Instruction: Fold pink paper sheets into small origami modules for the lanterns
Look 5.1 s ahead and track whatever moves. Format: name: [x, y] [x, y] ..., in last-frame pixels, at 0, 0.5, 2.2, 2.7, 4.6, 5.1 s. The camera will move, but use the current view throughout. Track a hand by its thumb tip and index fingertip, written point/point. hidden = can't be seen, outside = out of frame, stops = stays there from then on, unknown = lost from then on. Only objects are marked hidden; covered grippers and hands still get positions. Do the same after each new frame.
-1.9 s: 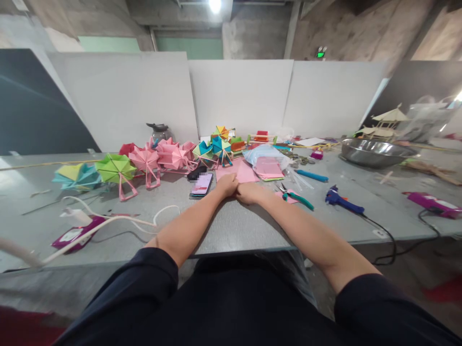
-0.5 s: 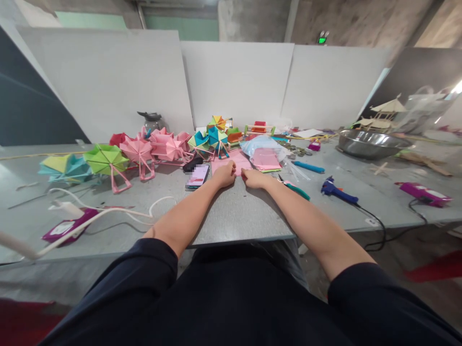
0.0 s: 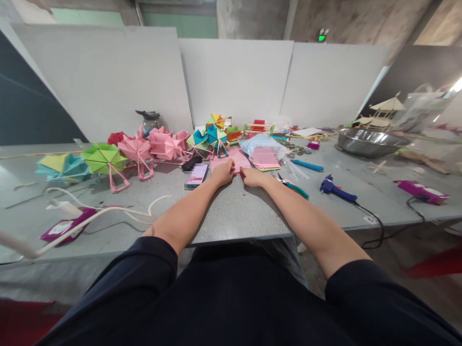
pink paper sheet: [234, 161] [232, 159] [222, 214] [223, 216] hidden hidden
left hand: [233, 175]/[234, 167] [234, 175]/[236, 167] [194, 220]/[200, 220] [203, 231]/[208, 228] [215, 244]/[210, 224] [209, 236]/[207, 224]
right hand: [245, 182]/[239, 173] [245, 178]/[240, 168] [237, 284]/[244, 252] [240, 247]/[236, 252] unknown

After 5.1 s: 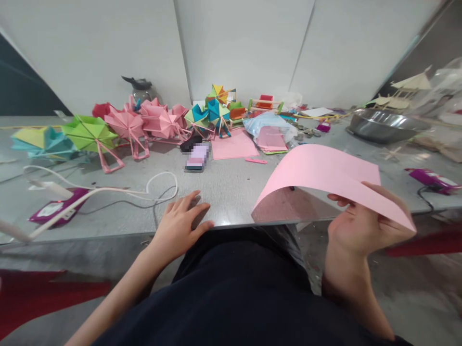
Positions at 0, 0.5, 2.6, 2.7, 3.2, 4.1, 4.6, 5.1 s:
pink paper sheet: hidden [345, 179] [303, 212] [285, 203] [234, 204] [222, 199] [233, 196] [231, 200]
left hand: [211, 220]/[208, 208] [253, 223]/[246, 199] [246, 241]/[244, 217] [238, 233]/[244, 214] [225, 203]/[228, 194] [216, 167]/[218, 164] [228, 184]/[233, 176] [229, 181]/[231, 179]

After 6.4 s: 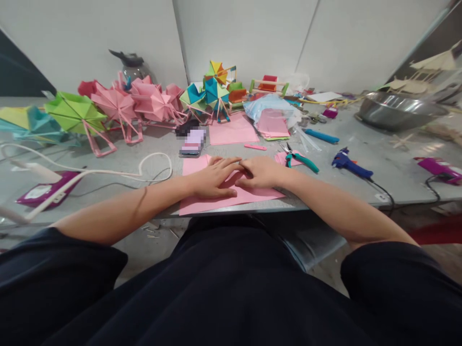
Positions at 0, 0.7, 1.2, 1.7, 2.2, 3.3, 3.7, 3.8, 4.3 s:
pink paper sheet: [230, 190] [229, 189] [230, 190] [233, 181] [231, 186] stops
left hand: [237, 195]/[246, 171] [236, 201]/[247, 178] [238, 199]/[239, 202] [242, 188]/[243, 190] [246, 194]/[247, 194] [245, 196]/[253, 200] stops
right hand: [236, 184]/[241, 177] [242, 188]/[249, 179] [242, 189]/[252, 179] [248, 178]/[257, 170] [251, 184]/[259, 173] [256, 187]/[262, 174] [262, 189]/[267, 177] stops

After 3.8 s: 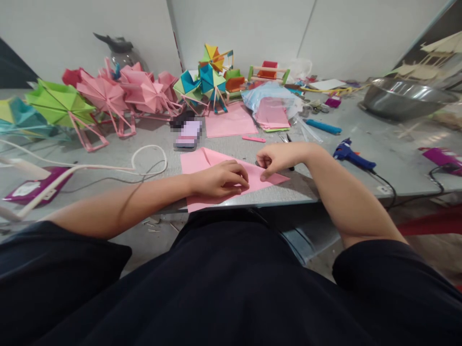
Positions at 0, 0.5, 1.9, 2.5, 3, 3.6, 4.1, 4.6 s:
left hand: [242, 191]/[249, 193] [242, 192]/[249, 194] [242, 192]/[247, 193] [242, 193]/[247, 193] [242, 192]/[247, 193] [239, 186]/[244, 166] [239, 184]/[233, 154] [239, 184]/[236, 155]
right hand: [260, 183]/[265, 169] [260, 183]/[265, 169] [287, 186]/[280, 184] [290, 184]/[280, 184] [295, 180]/[287, 176] [251, 202]/[251, 197] [243, 195]/[249, 195] [221, 189]/[235, 165]

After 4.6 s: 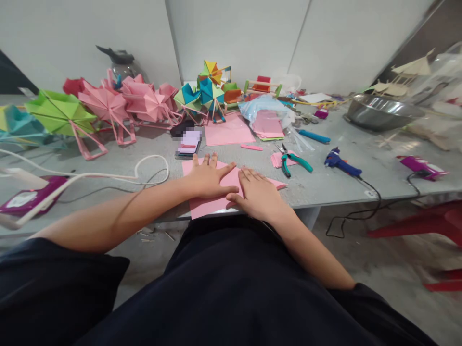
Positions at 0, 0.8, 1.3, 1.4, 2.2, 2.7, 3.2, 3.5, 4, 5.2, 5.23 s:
pink paper sheet: [227, 188] [228, 188] [227, 181] [229, 175] [231, 186] [236, 190] [235, 189] [229, 190] [245, 191] [247, 188] [247, 188]
left hand: [239, 191]/[235, 163] [239, 190]/[233, 163] [215, 155]/[215, 158] [211, 145]/[212, 150] [202, 211]/[211, 206] [210, 223]/[211, 209] [210, 220]/[211, 209] [208, 220]/[209, 213] [213, 227]/[219, 219] [212, 225]/[219, 210] [212, 225]/[219, 210]
right hand: [222, 196]/[234, 173] [261, 182]/[261, 177] [255, 167]/[261, 170] [259, 157]/[265, 160] [278, 200]/[272, 204] [220, 184]/[202, 171] [220, 183]/[209, 176] [231, 182]/[224, 185] [256, 197]/[241, 197] [218, 201]/[215, 181] [218, 201]/[214, 181]

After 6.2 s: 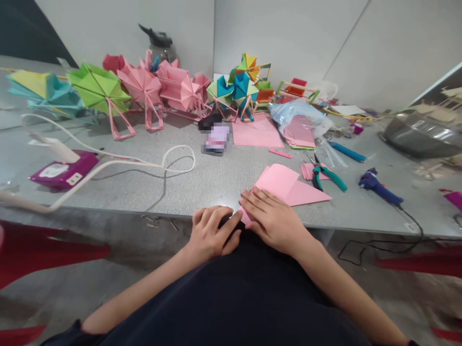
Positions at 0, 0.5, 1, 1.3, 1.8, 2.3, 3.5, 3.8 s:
pink paper sheet: [279, 191] [277, 192] [266, 203] [269, 198] [261, 219] [272, 159] [252, 175] [252, 176]
small pink craft knife: [280, 154] [280, 154] [280, 154] [280, 154] [280, 154] hidden [276, 153] [272, 160]
left hand: [237, 226]/[240, 214] [239, 226]/[240, 212] [237, 223]/[239, 213] [236, 222]/[238, 212] [222, 218]/[226, 219] [233, 189]/[234, 168] [250, 194]/[258, 172] [252, 196]/[260, 170]
right hand: [243, 223]/[237, 202] [248, 264]/[233, 205] [267, 212]/[249, 176] [263, 185]/[258, 162] [256, 207]/[240, 179] [281, 149]/[286, 145] [279, 154]/[275, 154] [276, 160]/[271, 161]

